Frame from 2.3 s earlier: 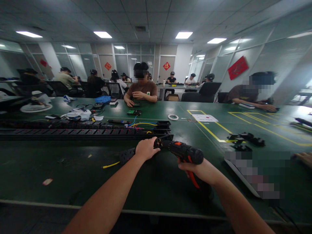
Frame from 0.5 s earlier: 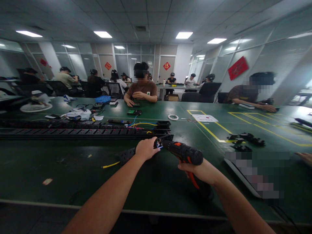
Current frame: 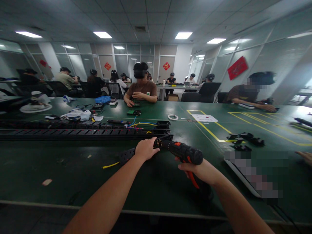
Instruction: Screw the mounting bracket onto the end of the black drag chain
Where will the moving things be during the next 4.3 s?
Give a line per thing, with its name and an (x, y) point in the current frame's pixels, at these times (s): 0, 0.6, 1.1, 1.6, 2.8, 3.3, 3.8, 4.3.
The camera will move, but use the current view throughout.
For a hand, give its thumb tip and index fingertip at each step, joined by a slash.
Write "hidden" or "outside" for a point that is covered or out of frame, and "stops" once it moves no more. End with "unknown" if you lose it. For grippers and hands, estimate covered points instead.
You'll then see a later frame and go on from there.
right hand: (180, 166)/(177, 160) (182, 168)/(178, 161) (180, 166)/(177, 160) (180, 167)/(180, 165) (180, 166)/(181, 166) (179, 164)/(177, 159) (177, 162)/(176, 160) (178, 159)/(176, 148)

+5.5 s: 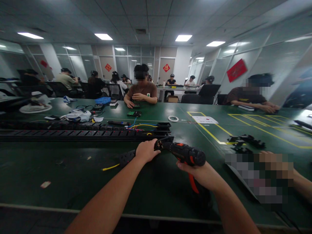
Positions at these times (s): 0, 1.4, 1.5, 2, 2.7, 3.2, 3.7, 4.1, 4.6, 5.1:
right hand: (179, 164)/(177, 160) (181, 164)/(182, 167) (181, 164)/(183, 168) (180, 164)/(183, 168) (181, 165)/(179, 163) (180, 164)/(180, 165) stops

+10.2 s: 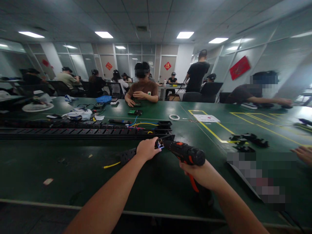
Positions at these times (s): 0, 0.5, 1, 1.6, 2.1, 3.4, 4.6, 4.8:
right hand: (181, 165)/(181, 165) (180, 165)/(181, 167) (180, 165)/(181, 166) (182, 165)/(177, 160) (181, 166)/(179, 164) stops

